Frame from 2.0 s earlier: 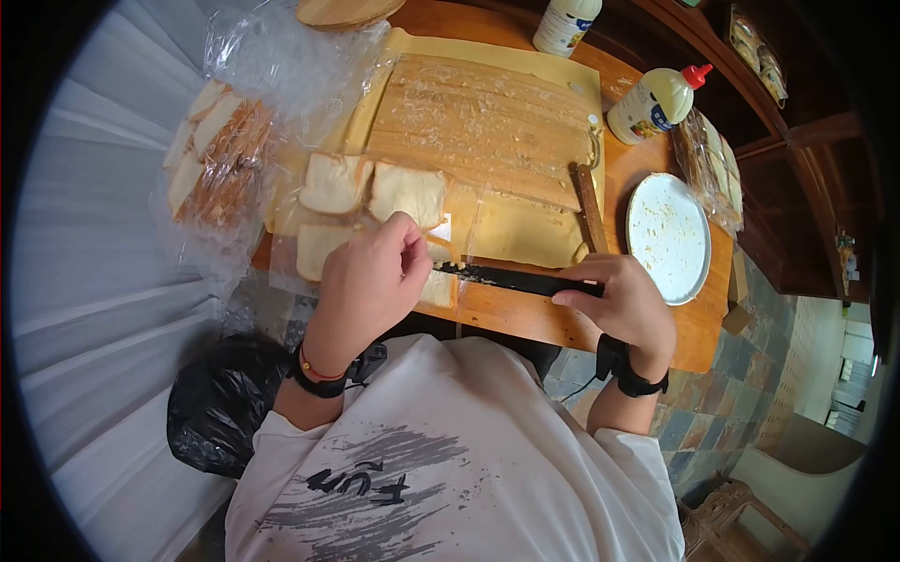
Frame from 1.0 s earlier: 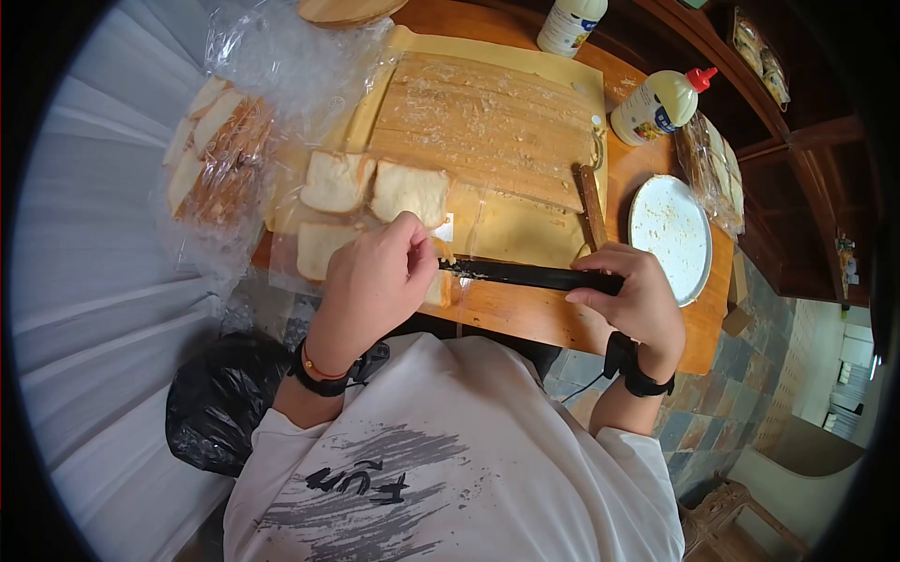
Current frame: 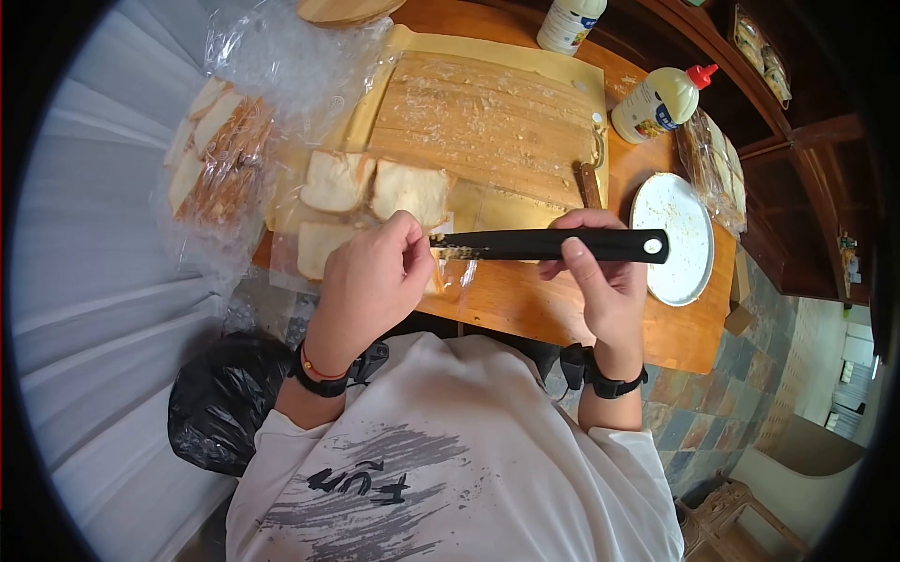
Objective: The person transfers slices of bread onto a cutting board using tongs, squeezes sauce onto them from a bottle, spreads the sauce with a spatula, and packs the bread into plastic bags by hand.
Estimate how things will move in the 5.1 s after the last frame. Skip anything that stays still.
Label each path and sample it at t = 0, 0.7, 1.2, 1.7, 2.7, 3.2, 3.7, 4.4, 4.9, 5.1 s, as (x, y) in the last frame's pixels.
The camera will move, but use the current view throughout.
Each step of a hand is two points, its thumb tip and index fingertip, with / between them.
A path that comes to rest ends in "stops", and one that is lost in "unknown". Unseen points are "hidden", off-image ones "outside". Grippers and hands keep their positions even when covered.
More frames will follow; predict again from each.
black tongs: (541, 244) (630, 174) (617, 154) (617, 173) stops
clear plastic bag of bread slices: (371, 218) (372, 217) (371, 215) (372, 216) (399, 245) (409, 232) (387, 225) (381, 204) (392, 204) (417, 218)
left hand: (419, 251)/(412, 247) (426, 249)/(416, 248) (425, 248)/(416, 246) (429, 248)/(420, 245) (450, 179)/(457, 158) (468, 166)/(466, 161) (452, 147)/(447, 139) (399, 103)/(396, 102) (363, 85)/(359, 86) (338, 83)/(339, 84)
right hand: (564, 245)/(562, 224) (664, 206)/(657, 186) (650, 206)/(652, 194) (645, 239)/(653, 234) (478, 314)/(505, 315) (470, 295)/(485, 300) (460, 272)/(482, 256) (469, 265)/(477, 262) (511, 252)/(513, 247) (549, 263)/(547, 257)

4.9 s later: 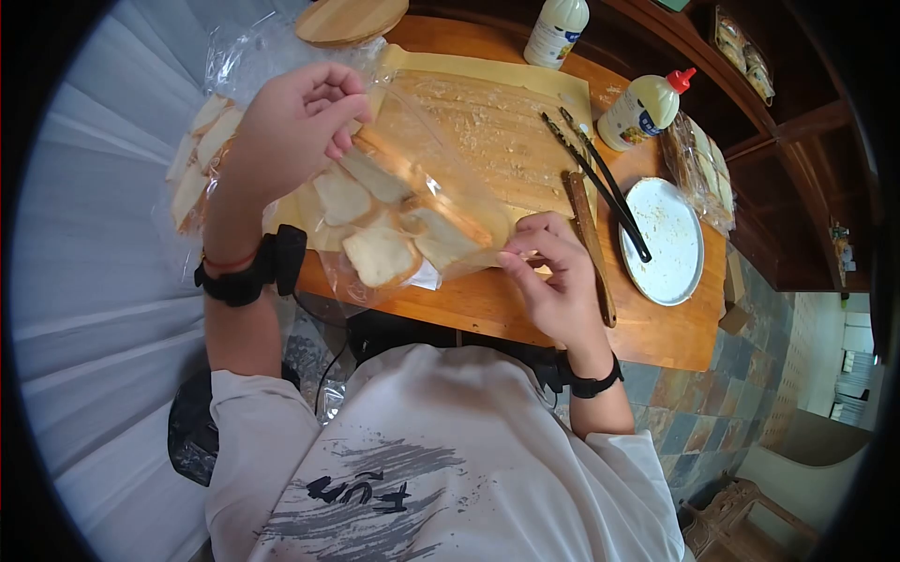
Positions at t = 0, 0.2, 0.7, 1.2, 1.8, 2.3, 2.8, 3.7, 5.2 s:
clear plastic bag of bread slices: (394, 214) (418, 223) (467, 255) (477, 263) (500, 256) (526, 248) (535, 254) (524, 251) (297, 103)
left hand: (365, 102)/(361, 103) (344, 100)/(345, 101) (334, 128)/(337, 126) (340, 139)/(342, 135) (377, 169)/(374, 129) (410, 169)/(412, 163) (414, 170)/(420, 166) (392, 166)/(414, 179) (201, 36)/(218, 30)
right hand: (506, 256)/(507, 252) (542, 263)/(539, 258) (629, 284)/(623, 278) (639, 314)/(633, 304) (660, 269)/(648, 263) (682, 243)/(670, 234) (685, 238)/(672, 233) (652, 257)/(643, 262) (409, 20)/(400, 23)

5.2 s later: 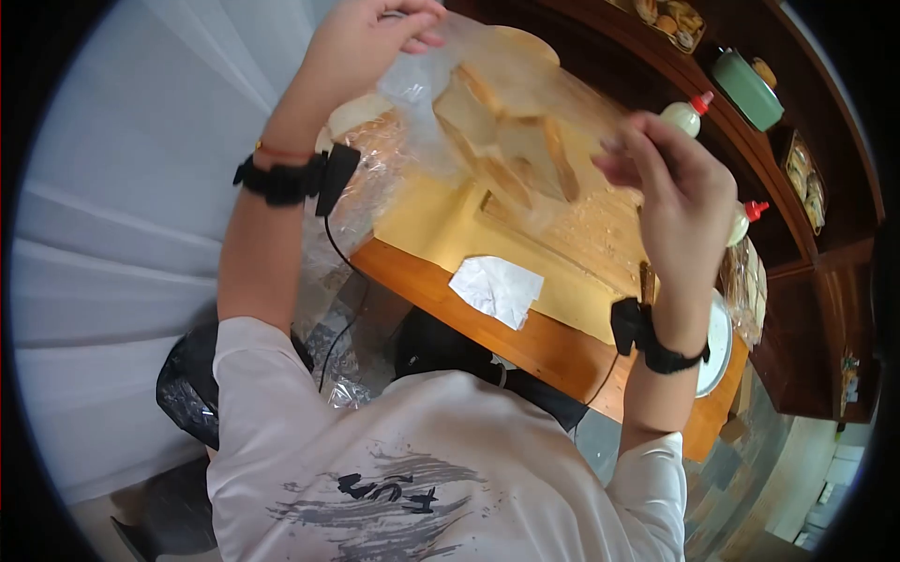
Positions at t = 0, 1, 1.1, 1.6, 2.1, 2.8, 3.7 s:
clear plastic bag of bread slices: (506, 136) (329, 122) (336, 124) (328, 125) (320, 126) (325, 125) (328, 123)
left hand: (421, 17)/(433, 20) (237, 125)/(248, 124) (239, 124)/(252, 124) (267, 128)/(285, 130) (266, 128)/(286, 131) (268, 131)/(282, 132) (262, 146)/(276, 138)
right hand: (635, 132)/(621, 125) (253, 217)/(258, 213) (253, 195)/(258, 193) (336, 93)/(335, 86) (322, 112)/(329, 96) (312, 123)/(316, 116) (386, 117)/(388, 132)

